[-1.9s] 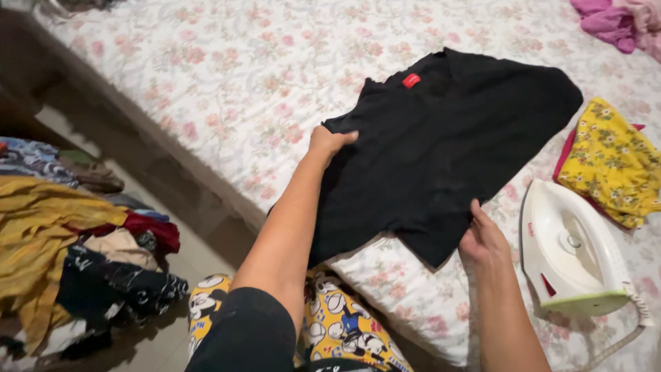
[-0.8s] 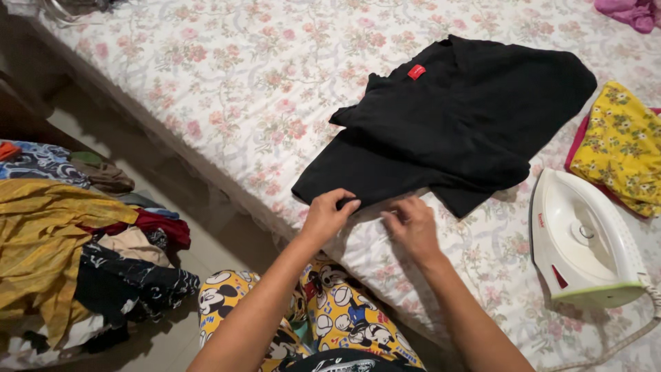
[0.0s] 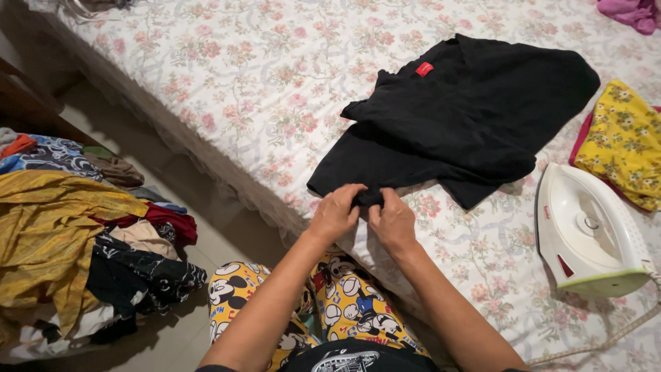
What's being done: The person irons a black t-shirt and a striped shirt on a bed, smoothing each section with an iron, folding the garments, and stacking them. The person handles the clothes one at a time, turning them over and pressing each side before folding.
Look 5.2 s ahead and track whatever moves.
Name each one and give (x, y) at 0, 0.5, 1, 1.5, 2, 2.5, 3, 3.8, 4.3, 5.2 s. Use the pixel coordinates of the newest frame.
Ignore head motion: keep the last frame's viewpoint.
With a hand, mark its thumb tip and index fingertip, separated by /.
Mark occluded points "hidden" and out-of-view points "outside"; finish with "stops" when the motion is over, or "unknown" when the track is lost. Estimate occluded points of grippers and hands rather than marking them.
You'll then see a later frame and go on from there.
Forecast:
white and green iron: (589, 229) (589, 229) (589, 229) (589, 229) (589, 229) (589, 229) (589, 229) (591, 231) (452, 235) (406, 214)
left hand: (355, 207)/(361, 186) (357, 205)/(362, 192) (312, 188)/(320, 185) (382, 247)/(392, 222) (380, 224)/(380, 192) (372, 231)/(332, 174) (369, 227)/(330, 173) (361, 233)/(328, 174) (360, 234)/(324, 174) (353, 228)/(319, 177)
right hand: (373, 201)/(380, 189) (383, 197)/(384, 185) (369, 241)/(373, 222) (446, 186)/(453, 172) (391, 190)/(386, 171) (392, 130)/(389, 114) (371, 163)/(372, 136) (588, 208)/(602, 194) (455, 222)/(460, 194) (403, 196)/(404, 167)

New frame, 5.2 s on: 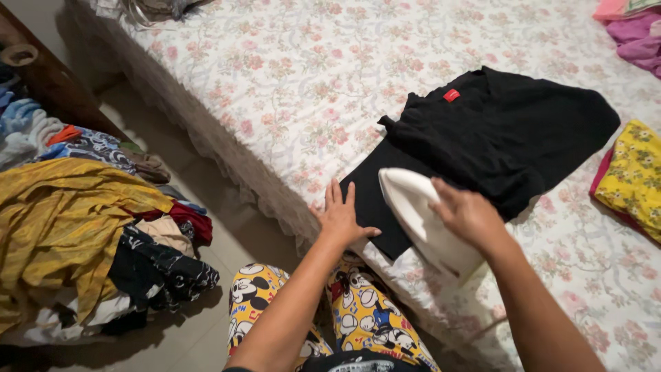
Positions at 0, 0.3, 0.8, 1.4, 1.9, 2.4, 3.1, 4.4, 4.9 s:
black t-shirt: (480, 148) (480, 148) (477, 143) (481, 141) (481, 141) (481, 141) (494, 140) (479, 146) (488, 139)
white and green iron: (434, 222) (407, 185) (398, 215) (363, 202) (359, 204) (420, 205) (456, 206) (631, 285) (631, 285)
left hand: (379, 234)/(349, 183) (343, 193)/(331, 184) (329, 192)/(326, 202) (310, 189)/(314, 191) (283, 185)/(287, 184) (340, 203)/(339, 213) (361, 208)/(358, 214) (300, 170)/(266, 160) (386, 149)/(377, 134)
right hand: (433, 205)/(434, 179) (406, 163)/(410, 142) (396, 206)/(397, 180) (360, 186)/(359, 162) (350, 187)/(347, 167) (416, 198)/(418, 172) (452, 191)/(457, 166) (517, 244)/(526, 237) (454, 207)/(455, 208)

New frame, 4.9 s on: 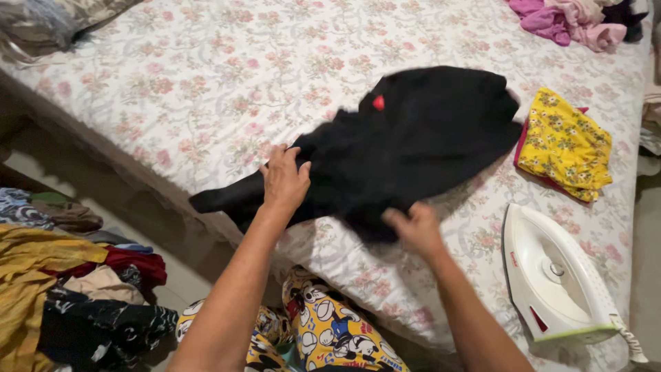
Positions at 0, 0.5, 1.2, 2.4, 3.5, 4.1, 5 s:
black t-shirt: (387, 153) (387, 204) (428, 74) (362, 188) (336, 198) (367, 170) (318, 172)
white and green iron: (555, 276) (555, 276) (555, 276) (615, 222) (574, 238) stops
left hand: (308, 164)/(296, 148) (348, 152)/(340, 148) outside (323, 170)/(318, 160) (329, 235)/(326, 222) (195, 174)/(196, 163) (181, 174)/(176, 186)
right hand: (385, 214)/(388, 212) (419, 217)/(426, 216) (638, 95)/(622, 83) (598, 229)/(643, 231) (346, 191)/(354, 171) (565, 124)/(547, 121) (461, 174)/(466, 183)

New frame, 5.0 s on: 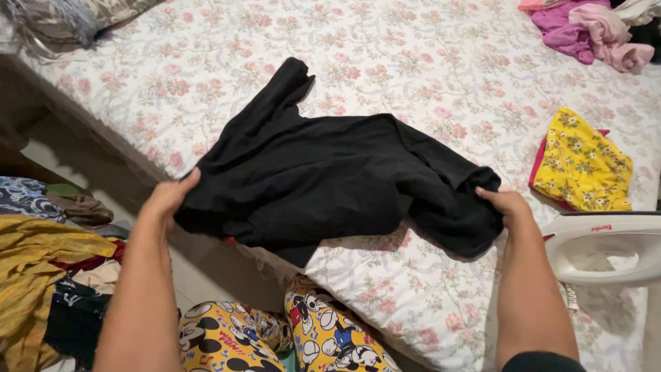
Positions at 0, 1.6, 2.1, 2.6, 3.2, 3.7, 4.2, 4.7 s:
black t-shirt: (336, 181) (330, 194) (370, 99) (352, 150) (349, 171) (360, 172) (364, 178) (358, 173)
left hand: (201, 175)/(195, 187) (83, 222)/(97, 205) (139, 22)/(127, 34) (182, 173)/(173, 170) (174, 213)/(167, 206) (224, 213)/(210, 193) (322, 229)/(303, 198) (239, 224)/(221, 230)

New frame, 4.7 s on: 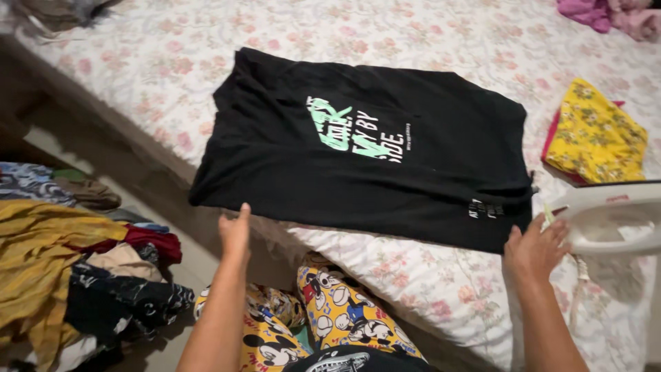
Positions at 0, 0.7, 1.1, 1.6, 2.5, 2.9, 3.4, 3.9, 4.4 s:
black t-shirt: (367, 150) (367, 150) (372, 156) (387, 161) outside (405, 138) (397, 140) (402, 140) (398, 143)
left hand: (248, 204)/(231, 210) (221, 188)/(231, 186) (213, 185)/(218, 185) (240, 210)/(253, 213) unknown
right hand: (512, 225)/(532, 214) (467, 251)/(453, 262) (435, 210)/(425, 212) (435, 207)/(417, 203) (568, 11)/(549, 15) (471, 195)/(488, 179) (522, 194)/(507, 178) (535, 207)/(553, 195) (562, 243)/(569, 248)

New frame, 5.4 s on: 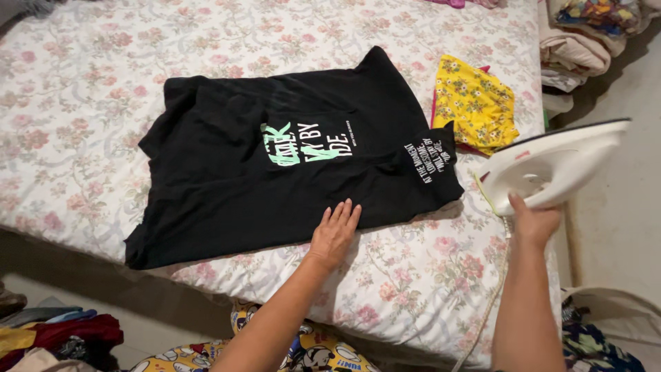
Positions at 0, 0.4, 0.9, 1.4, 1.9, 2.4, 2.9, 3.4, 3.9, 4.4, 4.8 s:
black t-shirt: (294, 160) (296, 158) (300, 159) (299, 165) (299, 165) (308, 173) (305, 157) (312, 160) (315, 162) (289, 164) (289, 164)
white and green iron: (547, 170) (547, 165) (547, 165) (547, 165) (502, 197) (493, 213) (293, 215) (154, 208) (183, 209) (266, 234) (413, 181)
left hand: (346, 230)/(357, 205) (343, 228)/(356, 203) (350, 239)/(361, 212) (360, 228)/(352, 203) (187, 235)/(147, 228) (167, 229)/(147, 234) (170, 226)/(158, 226) (171, 227)/(161, 228) (163, 232)/(159, 232) (160, 229)/(145, 214) (293, 246)/(286, 212)
right hand: (516, 195)/(540, 190) (466, 175)/(445, 166) (485, 177)/(509, 158) (419, 156)/(435, 140) (467, 202)/(473, 201) (412, 159)/(419, 143) (307, 201)/(297, 177) (179, 177)/(175, 169) (208, 178)/(205, 170) (295, 210)/(283, 194) (413, 172)/(425, 156)

